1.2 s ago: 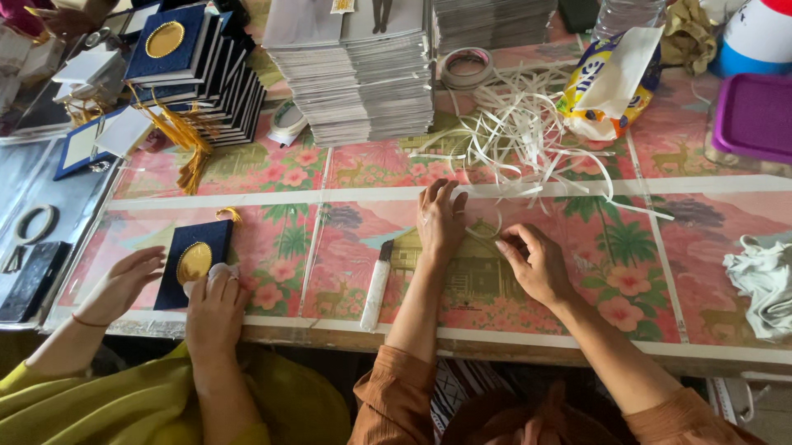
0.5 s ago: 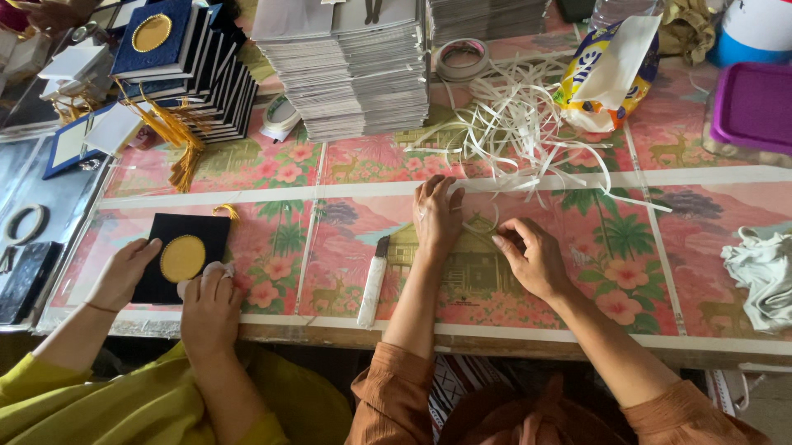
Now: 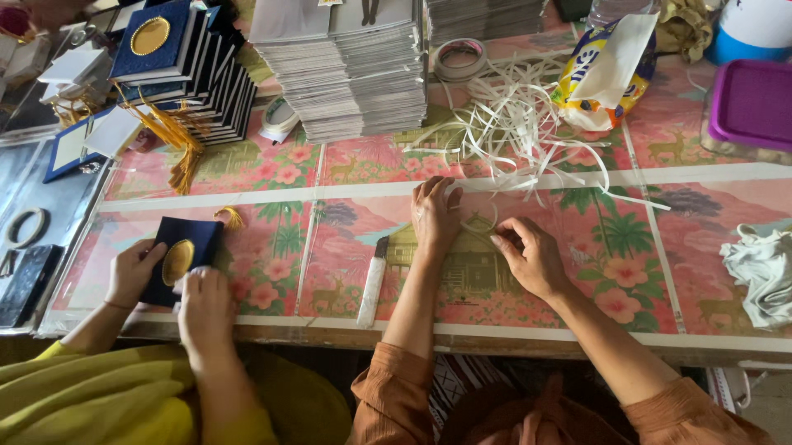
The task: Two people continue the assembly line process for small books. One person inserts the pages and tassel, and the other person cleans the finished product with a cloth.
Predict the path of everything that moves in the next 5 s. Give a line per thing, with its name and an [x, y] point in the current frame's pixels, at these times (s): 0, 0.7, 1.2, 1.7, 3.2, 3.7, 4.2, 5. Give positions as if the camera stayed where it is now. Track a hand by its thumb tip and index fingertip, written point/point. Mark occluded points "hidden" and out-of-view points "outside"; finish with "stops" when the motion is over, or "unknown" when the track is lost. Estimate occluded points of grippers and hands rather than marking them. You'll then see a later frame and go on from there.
navy blue book with gold emblem: [72, 148] [72, 148] [72, 148] [72, 148] [72, 148] [72, 148] [493, 234] [467, 244]
crumpled pale gray cloth: [760, 277] [760, 277] [760, 277] [760, 277] [662, 276] [240, 245] [264, 242] [264, 242]
white tissue: hidden hidden hidden hidden outside [718, 390] outside outside
left hand: [462, 190]/[452, 180] [169, 249]/[167, 248] [424, 180]/[421, 165] [294, 166]/[282, 151] [466, 297]/[456, 253] [279, 258]/[234, 240] [474, 299]/[476, 287] [484, 273]/[478, 250]
right hand: [491, 236]/[497, 232] [495, 232]/[500, 236] [494, 234]/[496, 232] [496, 233]/[498, 233] [688, 319]/[673, 283] [607, 301]/[614, 273] [646, 400]/[642, 370] outside

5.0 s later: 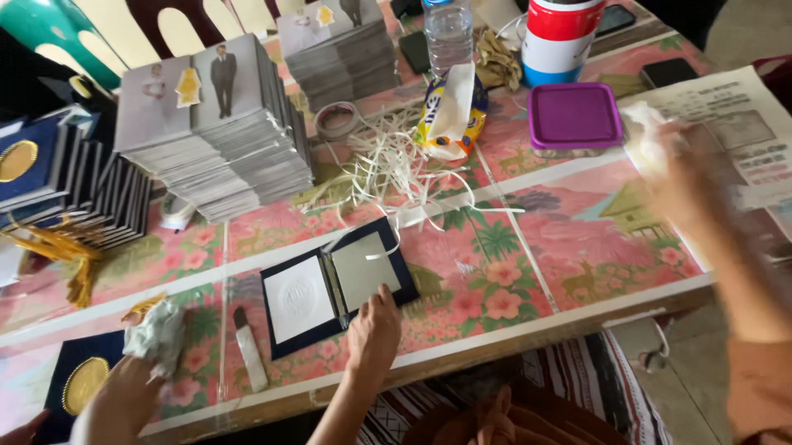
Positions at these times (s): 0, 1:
navy blue book with gold emblem: [335, 287] [315, 212]
white tissue: [646, 136] [667, 112]
left hand: [391, 302]/[380, 283] [247, 250]/[244, 224]
right hand: [623, 181]/[636, 136] [423, 187]/[401, 181]

